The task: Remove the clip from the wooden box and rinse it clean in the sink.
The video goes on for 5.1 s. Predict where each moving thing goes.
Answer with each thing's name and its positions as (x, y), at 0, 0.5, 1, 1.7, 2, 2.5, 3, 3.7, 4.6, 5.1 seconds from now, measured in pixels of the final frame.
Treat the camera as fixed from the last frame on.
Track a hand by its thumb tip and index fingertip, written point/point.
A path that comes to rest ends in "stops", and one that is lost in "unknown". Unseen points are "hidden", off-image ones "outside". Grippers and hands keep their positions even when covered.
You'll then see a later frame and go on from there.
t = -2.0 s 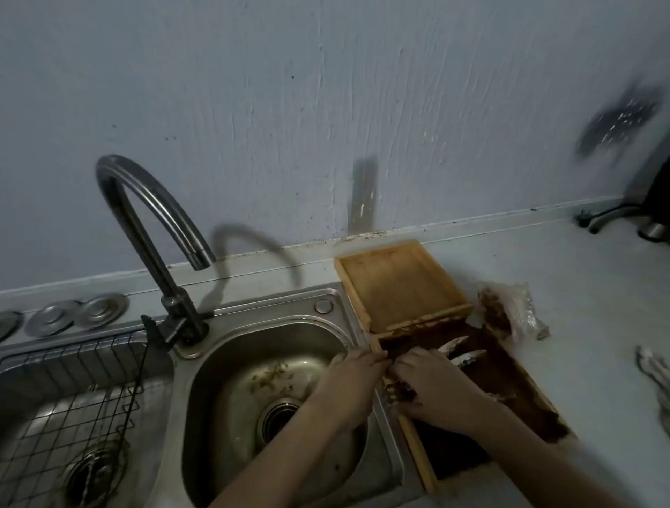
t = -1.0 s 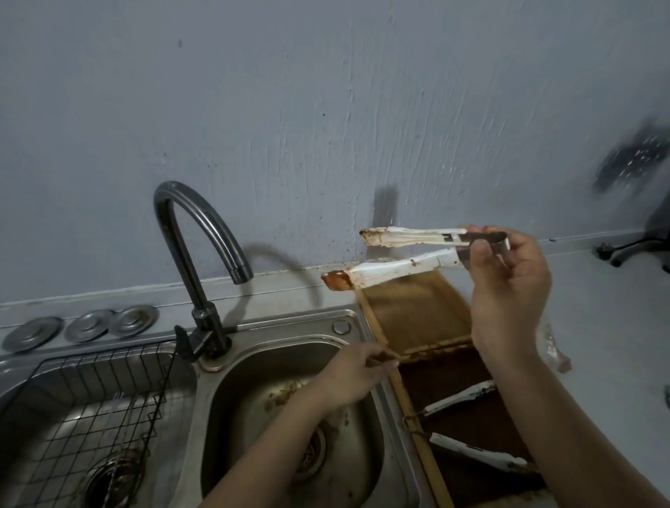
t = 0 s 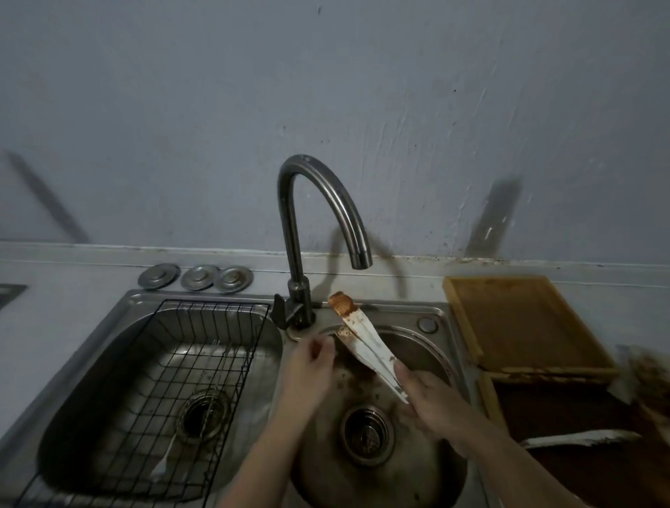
white kitchen tongs: (375, 351) (362, 346) (363, 358) (373, 384) (384, 393) (373, 397) (379, 391) (345, 351) (338, 354) (349, 364)
left hand: (330, 335)/(338, 344) (288, 287)/(287, 306) (271, 301)/(278, 309) (366, 368)/(327, 360) (370, 357)/(353, 373) (351, 351)/(327, 373) (348, 349)/(347, 331) (330, 358)/(322, 387) (317, 358)/(308, 392) (328, 362)/(318, 379)
right hand: (395, 354)/(384, 383) (380, 349)/(370, 369) (384, 359)/(372, 375) (388, 380)/(389, 410) (398, 392)/(402, 426) (391, 397)/(392, 422) (390, 384)/(399, 413) (345, 315)/(363, 290) (352, 321)/(353, 301) (368, 328)/(378, 345)

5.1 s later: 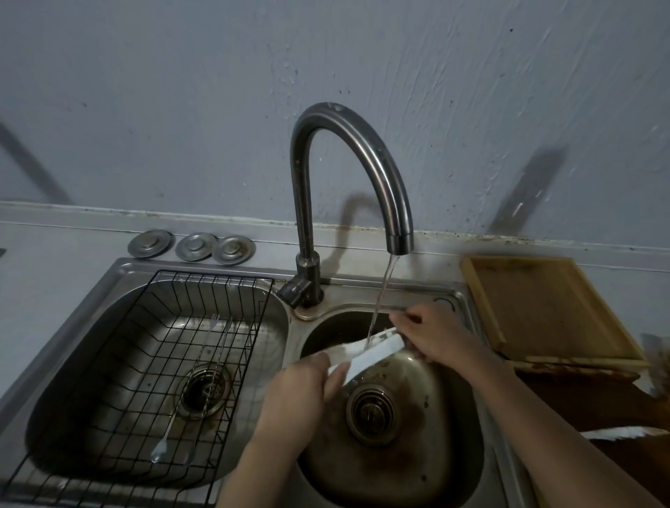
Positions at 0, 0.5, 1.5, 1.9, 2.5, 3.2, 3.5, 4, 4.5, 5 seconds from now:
white kitchen tongs: (366, 353) (411, 343) (402, 377) (403, 373) (400, 371) (391, 332) (385, 345) (350, 349) (365, 350) (386, 350)
left hand: (345, 351)/(333, 368) (350, 341)/(337, 323) (366, 365)/(367, 364) (361, 357)/(369, 366) (367, 366)/(370, 366) (380, 336)/(388, 321) (320, 297)/(343, 298) (304, 325)/(318, 328) (339, 335)/(333, 318) (354, 324)/(360, 321)
right hand: (387, 313)/(397, 332) (418, 363)/(436, 369) (421, 393)/(425, 391) (427, 392)/(432, 386) (421, 394)/(423, 385) (399, 359)/(408, 359) (396, 369)/(404, 362) (355, 351)/(378, 338) (370, 339)/(400, 371) (401, 333)/(423, 375)

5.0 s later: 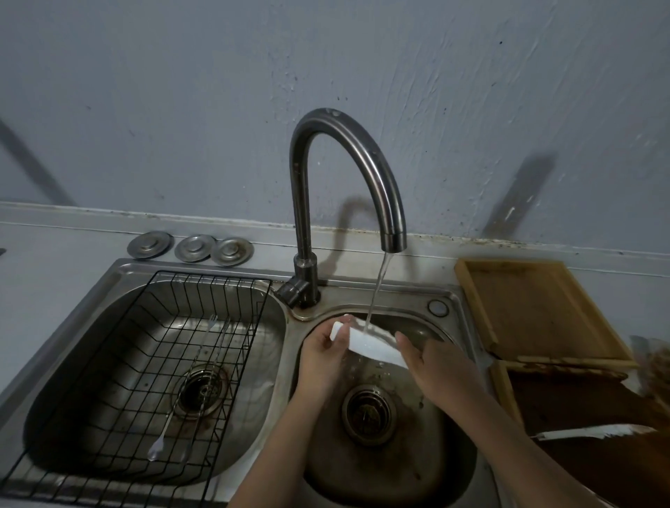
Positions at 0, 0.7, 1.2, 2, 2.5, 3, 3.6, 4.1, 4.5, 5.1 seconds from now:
white kitchen tongs: (381, 348) (396, 359) (399, 356) (358, 349) (366, 355) (379, 345) (373, 341) (380, 350) (376, 382) (386, 368)
left hand: (350, 322)/(356, 319) (349, 339)/(354, 335) (366, 352)/(358, 326) (320, 331)/(321, 331) (363, 365)/(379, 359) (376, 326)/(397, 325) (318, 315)/(331, 324) (372, 323)/(365, 310) (327, 312)/(350, 329) (283, 295)/(278, 290)
right hand: (396, 332)/(416, 373) (410, 399)/(426, 377) (409, 398)/(422, 376) (381, 353)/(381, 337) (343, 302)/(349, 330) (368, 278)/(372, 310) (386, 323)/(386, 324) (390, 347)/(403, 380) (380, 362)/(372, 391) (397, 357)/(404, 406)

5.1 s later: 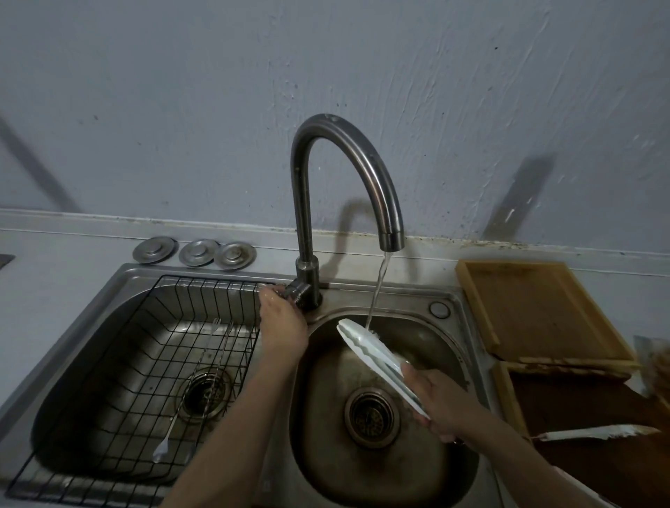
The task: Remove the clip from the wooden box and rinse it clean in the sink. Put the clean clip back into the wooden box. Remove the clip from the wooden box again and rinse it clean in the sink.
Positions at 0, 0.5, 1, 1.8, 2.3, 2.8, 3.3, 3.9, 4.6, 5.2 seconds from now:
white kitchen tongs: (385, 367) (389, 334) (410, 396) (533, 305) (525, 298) (526, 304) stops
white kitchen tongs: (588, 459) (588, 459) (588, 459) (588, 459) (588, 459) (588, 459) (602, 456) (504, 335) (435, 340) (389, 324)
left hand: (286, 299)/(281, 293) (290, 291)/(281, 283) (327, 312)/(282, 291) (489, 329)/(492, 325) (483, 323)/(494, 317) (498, 372)/(529, 361) (505, 409)/(534, 413) (447, 321)/(456, 356) (392, 370)/(399, 353) (286, 269)/(286, 283)
right hand: (399, 358)/(407, 407) (400, 357)/(401, 366) (419, 397)/(433, 392) (536, 325)/(551, 314) (519, 311)/(543, 302) (566, 394)/(544, 372) (548, 429)/(533, 409) (526, 328)/(520, 288) (398, 350)/(397, 354) (369, 348)/(376, 355)

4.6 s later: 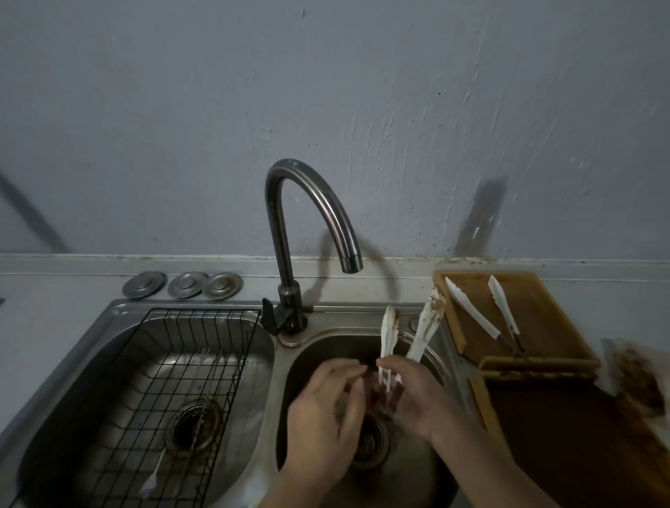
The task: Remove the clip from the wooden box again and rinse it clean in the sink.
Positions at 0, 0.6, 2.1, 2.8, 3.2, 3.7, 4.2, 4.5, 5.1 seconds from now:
white kitchen tongs: (403, 351) (365, 341) (338, 361) (362, 390) (357, 395) (377, 404) (372, 407) (372, 394) (363, 378)
left hand: (361, 380)/(369, 365) (267, 294)/(267, 308) (343, 355)/(350, 372) (359, 370)/(371, 396) (334, 351)/(369, 401) (353, 376)/(340, 379) (326, 379)/(321, 360) (318, 368)/(322, 337) (336, 405)/(359, 380)
right hand: (372, 364)/(370, 367) (348, 365)/(356, 372) (334, 403)/(333, 389) (376, 439)/(369, 417) (386, 444)/(368, 416) (398, 441)/(382, 420) (395, 443)/(381, 419) (394, 439)/(380, 404) (376, 413)/(377, 363)

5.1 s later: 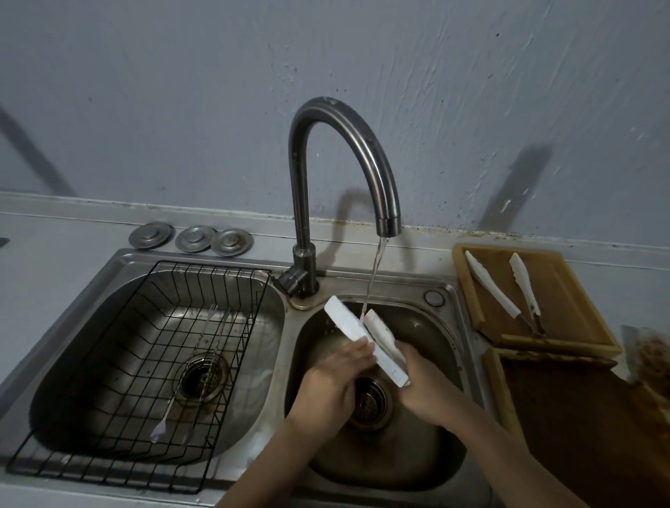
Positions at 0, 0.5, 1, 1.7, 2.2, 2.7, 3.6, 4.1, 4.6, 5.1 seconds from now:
white kitchen tongs: (379, 348) (396, 332) (412, 349) (399, 345) (404, 349) (407, 332) (350, 333) (345, 336) (360, 352) (369, 362)
left hand: (349, 372)/(375, 349) (342, 320)/(343, 308) (373, 348)/(369, 323) (355, 347)/(350, 319) (352, 337)/(364, 341) (340, 287)/(352, 280) (356, 324)/(356, 319) (344, 312)/(367, 322) (343, 323)/(355, 333) (332, 326)/(357, 342)
right hand: (389, 382)/(393, 333) (395, 355)/(417, 321) (424, 361)/(436, 349) (418, 354)/(420, 349) (422, 354)/(421, 359) (412, 345)/(413, 359) (356, 341)/(363, 330) (352, 312)/(353, 337) (365, 346)/(362, 361) (379, 362)/(388, 386)

